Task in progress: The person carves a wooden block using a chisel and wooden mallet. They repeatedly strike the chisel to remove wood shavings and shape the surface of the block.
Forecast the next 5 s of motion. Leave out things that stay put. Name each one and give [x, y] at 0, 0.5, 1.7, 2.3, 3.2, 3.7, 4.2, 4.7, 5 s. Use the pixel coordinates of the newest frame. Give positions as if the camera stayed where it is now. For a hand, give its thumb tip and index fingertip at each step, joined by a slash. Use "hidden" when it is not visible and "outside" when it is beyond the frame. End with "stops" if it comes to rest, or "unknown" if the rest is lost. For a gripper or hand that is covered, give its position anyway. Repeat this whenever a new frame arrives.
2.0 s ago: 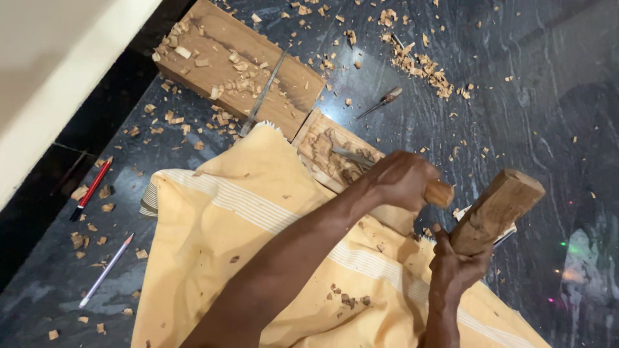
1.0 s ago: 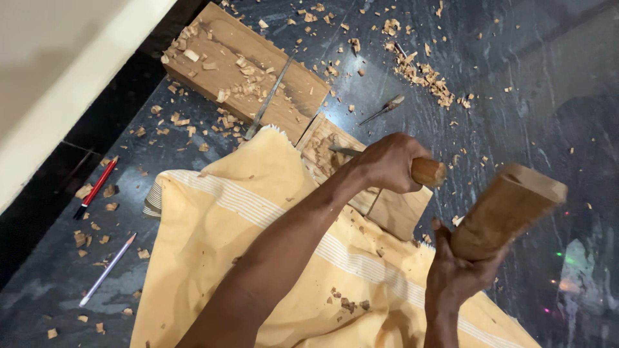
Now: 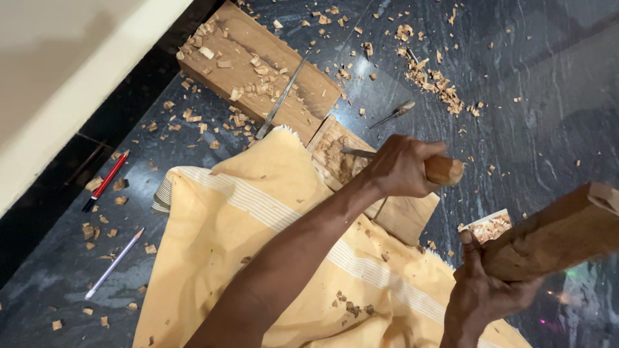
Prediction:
wood-handled chisel: [404, 162] [404, 162] [402, 170] [400, 137] [401, 139] [434, 211] [432, 178] [466, 152] [447, 149]
wooden mallet: [546, 237] [551, 244] [522, 210] [557, 229] [543, 144] [442, 260] [446, 158] [559, 214] [514, 254]
left hand: [446, 180]/[436, 165] [442, 182]/[435, 165] [444, 184]/[433, 169] [436, 138]/[432, 126] [436, 141]/[430, 129] [461, 237]/[463, 221] [463, 198]/[461, 180] [500, 159]/[514, 147] [494, 164]/[482, 146]
right hand: [468, 234]/[515, 239] [477, 234]/[519, 239] [453, 232]/[494, 231] [488, 221]/[541, 225] [478, 165]/[515, 166] [418, 259]/[418, 266] [442, 188]/[440, 190] [528, 219]/[528, 228] [486, 257]/[482, 265]

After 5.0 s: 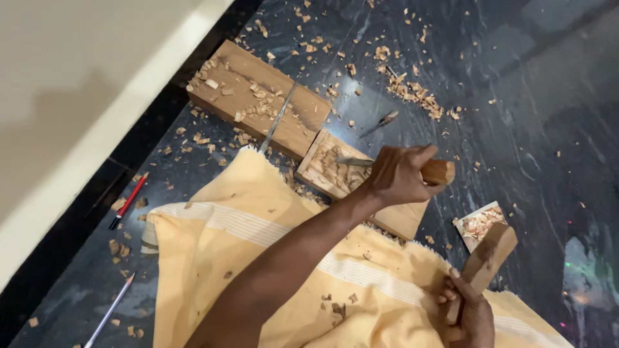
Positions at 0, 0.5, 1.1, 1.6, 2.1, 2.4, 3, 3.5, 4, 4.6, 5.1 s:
wood-handled chisel: [397, 167] [397, 168] [390, 162] [387, 165] [404, 178] [387, 168] [391, 158] [388, 155] [402, 171] [397, 175] [402, 181]
wooden mallet: [482, 268] [476, 258] [474, 188] [466, 178] [506, 218] [496, 233] [533, 214] [482, 153] [456, 215] [429, 229] [428, 227]
left hand: [444, 181]/[430, 163] [442, 176]/[426, 161] [428, 169]/[420, 154] [427, 169]/[423, 156] [437, 184]/[436, 172] [422, 171]/[416, 161] [422, 159]/[418, 143] [423, 153]/[418, 136] [448, 172]/[432, 167] [432, 175]/[423, 166] [434, 184]/[425, 178]
right hand: [454, 271]/[451, 280] [435, 277]/[446, 277] [447, 220]/[480, 215] [442, 209]/[478, 200] [445, 234]/[477, 233] [441, 251]/[475, 248] [464, 229]/[502, 227] [457, 186]/[496, 178] [427, 246]/[442, 247] [406, 251]/[411, 254] [404, 249]/[408, 253]

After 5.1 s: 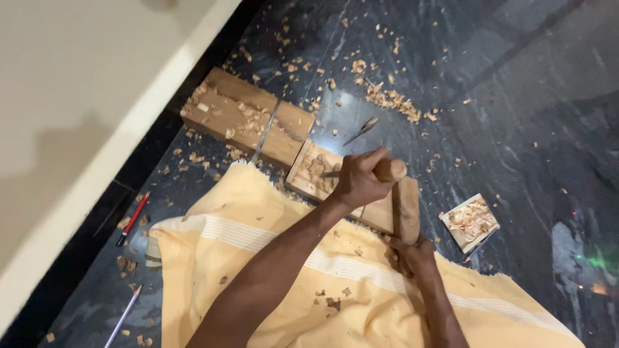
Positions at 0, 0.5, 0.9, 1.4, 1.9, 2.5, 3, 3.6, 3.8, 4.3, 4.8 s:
wood-handled chisel: [368, 172] [223, 217] [221, 193] [243, 189] [249, 190] [247, 189] [252, 186] [318, 148] [314, 140] [320, 133] [317, 141]
wooden mallet: [406, 215] [328, 179] [386, 179] [425, 219] [420, 219] [420, 220] [421, 220] [424, 221] [427, 221] stops
left hand: [395, 171]/[386, 166] [253, 204]/[250, 190] [267, 195]/[266, 188] [276, 188]/[281, 177] [281, 191]/[295, 181] [277, 190]/[287, 179] [288, 184]/[290, 178] [330, 110]/[323, 113] [326, 105]/[316, 99] [335, 105]/[327, 98] [321, 107]/[319, 108]
right hand: [387, 238]/[392, 242] [315, 206]/[323, 207] [380, 210]/[380, 201] [411, 237]/[412, 244] [401, 243]/[419, 241] [401, 243]/[419, 243] [401, 243]/[420, 242] [404, 244]/[424, 241] [407, 247]/[425, 243] [409, 245]/[426, 242] [412, 245]/[429, 239]

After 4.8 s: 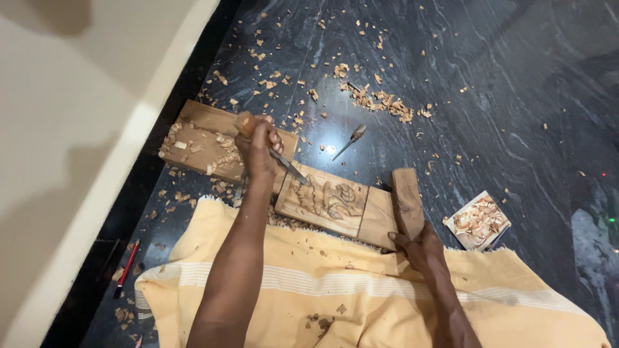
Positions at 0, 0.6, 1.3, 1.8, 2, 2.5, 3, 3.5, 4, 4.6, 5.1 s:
wood-handled chisel: [272, 152] [269, 150] [268, 151] [269, 151] [269, 150] [269, 151] [274, 154] [274, 151] [285, 148] [295, 151] [299, 149]
wooden mallet: [408, 205] [408, 204] [258, 80] [248, 95] [233, 37] [216, 72] [239, 104] [230, 72] [243, 52] [287, 91] [292, 66]
left hand: [268, 119]/[267, 121] [268, 116]/[265, 120] [268, 124]/[265, 123] [265, 123]/[262, 124] [265, 123]/[260, 123] [265, 124]/[260, 124] [270, 126]/[266, 126] [271, 126]/[267, 126] [293, 124]/[287, 120] [302, 126]/[297, 125] [309, 126]/[304, 121]
right hand: [392, 233]/[412, 224] [393, 232]/[412, 222] [301, 75]/[298, 57] [284, 61]/[276, 54] [275, 74]/[270, 45] [266, 67]/[257, 50] [279, 73]/[265, 64] [272, 63]/[263, 50] [295, 68]/[291, 38] [329, 81]/[322, 63] [332, 77]/[330, 49]

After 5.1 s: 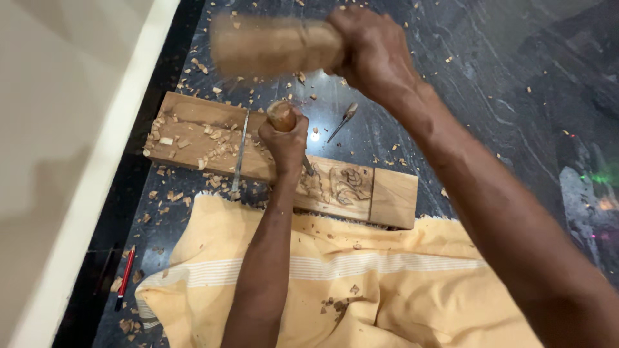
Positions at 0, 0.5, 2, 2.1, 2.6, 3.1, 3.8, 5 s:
wood-handled chisel: [292, 138] [318, 137] [276, 156] [276, 153] [274, 151] [271, 150] [274, 154] [309, 160]
wooden mallet: [283, 46] [345, 63] [499, 108] [488, 96] [243, 77] [212, 42] [245, 103] [333, 107]
left hand: [302, 113]/[296, 108] [337, 124]/[333, 118] [270, 119]/[272, 128] [277, 121]/[273, 124] [276, 124]/[261, 123] [272, 125]/[259, 125] [272, 122]/[256, 126] [324, 135]/[317, 133]
right hand: [328, 58]/[326, 25] [387, 68]/[394, 46] [424, 164]/[449, 161] [414, 154]/[440, 150] [292, 58]/[295, 52] [274, 62]/[260, 28] [275, 68]/[280, 66] [382, 107]/[385, 89]

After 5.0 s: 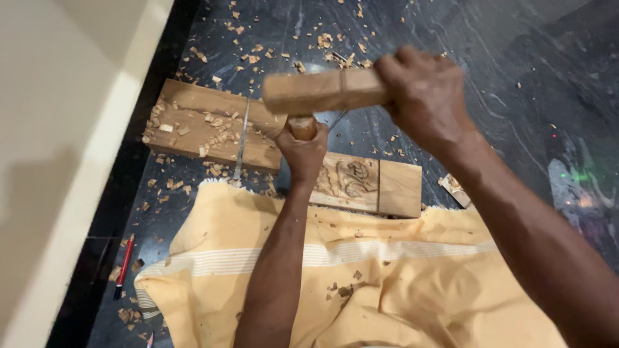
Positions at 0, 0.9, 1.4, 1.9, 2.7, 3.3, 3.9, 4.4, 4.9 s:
wood-handled chisel: [305, 145] [234, 131] [262, 126] [266, 130] [264, 141] [263, 143] [262, 143] [257, 140] [260, 145]
wooden mallet: [331, 90] [417, 166] [416, 158] [416, 157] [413, 156] [347, 54] [206, 78] [249, 14] hidden
left hand: [320, 120]/[313, 118] [227, 98]/[221, 101] [263, 92]/[256, 96] [262, 93]/[263, 102] [259, 103]/[260, 113] [261, 112]/[256, 113] [255, 114]/[242, 115] [246, 117]/[240, 117] [251, 118]/[249, 117]
right hand: [380, 91]/[383, 72] [395, 191]/[417, 187] [393, 184]/[414, 180] [393, 184]/[415, 180] [393, 185]/[411, 178] [353, 110]/[384, 80] [250, 44]/[250, 41] [280, 58]/outside outside

